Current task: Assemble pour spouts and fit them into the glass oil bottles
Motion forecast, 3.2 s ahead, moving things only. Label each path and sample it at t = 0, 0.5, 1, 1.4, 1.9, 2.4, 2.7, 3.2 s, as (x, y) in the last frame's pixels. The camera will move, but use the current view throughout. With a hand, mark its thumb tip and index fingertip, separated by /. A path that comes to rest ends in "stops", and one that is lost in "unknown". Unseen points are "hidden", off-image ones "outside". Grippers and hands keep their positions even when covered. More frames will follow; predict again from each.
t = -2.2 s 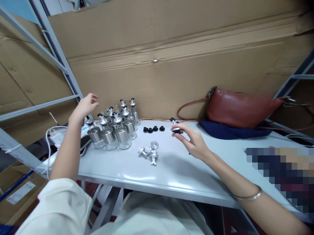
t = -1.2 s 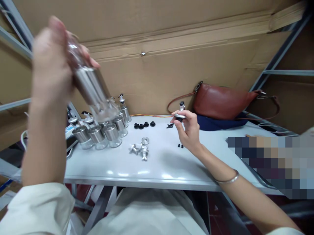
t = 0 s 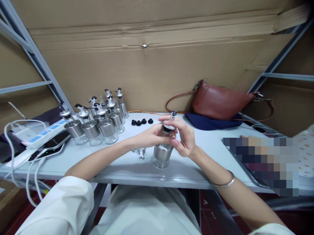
glass oil bottle with steel sleeve: (163, 149) (162, 150) (162, 151) (162, 152) (112, 105) (68, 91) (79, 104) (87, 114)
assembled pour spout with black lever: (170, 124) (168, 125) (166, 129) (167, 130) (84, 32) (50, 61) (69, 82) (83, 101)
left hand: (179, 143)/(172, 140) (167, 118)/(173, 132) (165, 126)/(171, 134) (167, 123)/(172, 136) (94, 40)/(103, 50) (67, 74)/(52, 56) (82, 95)/(75, 86) (86, 108)/(87, 104)
right hand: (172, 141)/(163, 126) (165, 138)/(162, 126) (166, 138)/(159, 132) (168, 139)/(162, 129) (192, 124)/(204, 107) (183, 125)/(188, 113) (178, 126)/(182, 113) (175, 125)/(175, 115)

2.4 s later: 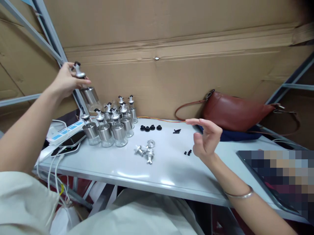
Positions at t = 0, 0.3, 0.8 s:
glass oil bottle with steel sleeve: (89, 97) (97, 108) (102, 117)
assembled pour spout with black lever: (79, 72) (91, 89) (99, 106)
left hand: (91, 83)/(81, 68) (100, 100)/(95, 92) (102, 112)/(103, 108)
right hand: (194, 133)/(199, 121) (189, 134)/(193, 121) (185, 133)/(185, 122)

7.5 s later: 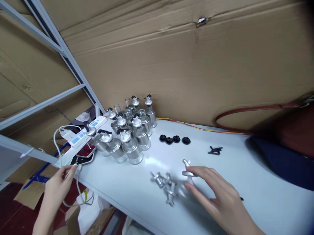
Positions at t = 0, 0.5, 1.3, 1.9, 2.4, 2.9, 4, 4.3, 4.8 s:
silver pour spout body: (188, 172) (184, 174) (184, 163) (182, 163) (183, 164) (187, 173) (188, 171) stops
small black spout tip cap: hidden hidden hidden hidden (231, 197) (202, 164) (195, 164) stops
left hand: (78, 166)/(76, 169) (103, 162)/(101, 159) (155, 173)/(150, 159) (180, 175)/(184, 162) (179, 172)/(187, 163) (179, 180)/(190, 176) (178, 178)/(189, 176) stops
right hand: (190, 183)/(187, 172) (186, 184)/(182, 174) (184, 169)/(185, 166) (193, 168)/(189, 163) (228, 196)/(228, 195) (204, 165)/(198, 165) (200, 169)/(196, 167) (201, 170)/(197, 165) (200, 169)/(195, 165)

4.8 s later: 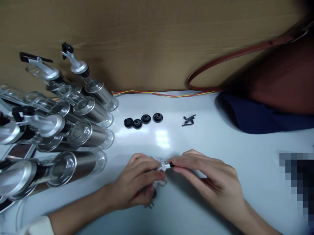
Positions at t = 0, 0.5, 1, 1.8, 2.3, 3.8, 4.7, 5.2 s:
silver pour spout body: (162, 168) (164, 171) (167, 173) (161, 171) (163, 168) (156, 162) (168, 144) (175, 135)
small black spout tip cap: (172, 164) (175, 170) (179, 173) (174, 163) (177, 161) (167, 153) hidden hidden
black rubber stopper: (158, 117) (158, 117) (158, 117) (158, 117) (158, 117) (158, 117) (158, 117) (159, 129)
left hand: (152, 185)/(164, 178) (150, 182)/(165, 179) (153, 190)/(168, 178) (151, 184)/(164, 162) (155, 178)/(165, 161) (146, 170)/(154, 155) (153, 175)/(157, 164) (144, 158)/(147, 150)
right hand: (177, 168)/(171, 169) (174, 166)/(158, 163) (180, 170)/(164, 169) (174, 165)/(170, 165) (164, 176)/(162, 157) (165, 176)/(154, 163) (168, 126)/(164, 119) (164, 134)/(159, 130)

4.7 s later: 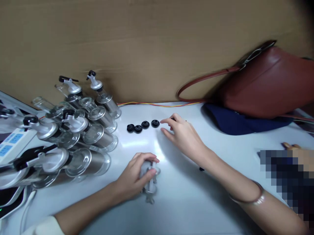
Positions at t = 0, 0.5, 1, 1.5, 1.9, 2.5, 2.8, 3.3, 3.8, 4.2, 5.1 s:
silver pour spout body: (165, 142) (170, 134) (161, 162) hidden hidden hidden hidden (166, 146) (160, 151) (159, 155) (155, 152)
small black spout tip cap: hidden hidden hidden hidden hidden hidden hidden (173, 148) (173, 153) (172, 157) (167, 155)
black rubber stopper: (155, 123) (157, 131) (148, 154) (145, 151) (145, 150) (150, 153) (151, 154) (149, 154) (148, 154) (149, 156) (147, 152)
left hand: (153, 169)/(156, 160) (146, 155)/(148, 149) (146, 158)/(147, 152) (143, 153)/(144, 148) (142, 152)/(145, 149) (143, 156)/(147, 150) (144, 155)/(144, 155) (141, 152)/(142, 158) (141, 151)/(141, 157) (142, 152)/(142, 158) (148, 156)/(145, 151)
right hand: (165, 129)/(161, 124) (161, 134)/(157, 131) (155, 161)/(148, 160) (158, 159)/(148, 155) (160, 159)/(152, 156) (159, 158)/(154, 158) (159, 158)/(155, 158) (169, 151)/(160, 146) (166, 152)/(166, 147) (163, 156)/(166, 154) (160, 154)/(157, 152)

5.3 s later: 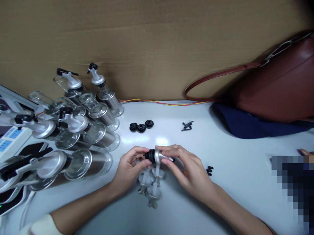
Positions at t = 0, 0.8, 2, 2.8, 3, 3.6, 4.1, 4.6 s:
silver pour spout body: (160, 157) (159, 158) (155, 155) (154, 157) (155, 157) (155, 158) (155, 159) (156, 153)
small black spout tip cap: (173, 160) (171, 164) hidden hidden hidden hidden hidden (157, 144)
black rubber stopper: (150, 155) (150, 157) (155, 160) (154, 163) (154, 164) (155, 163) (155, 165) (155, 161)
left hand: (152, 160)/(148, 154) (152, 161)/(148, 156) (153, 162)/(153, 154) (154, 170)/(152, 158) (154, 171)/(152, 160) (152, 170)/(153, 160) (152, 171)/(154, 161) (153, 165)/(153, 153)
right hand: (166, 159)/(163, 160) (161, 160)/(157, 158) (161, 164)/(154, 153) (159, 169)/(152, 159) (160, 170)/(153, 162) (161, 170)/(154, 164) (160, 170)/(155, 165) (161, 164)/(155, 156)

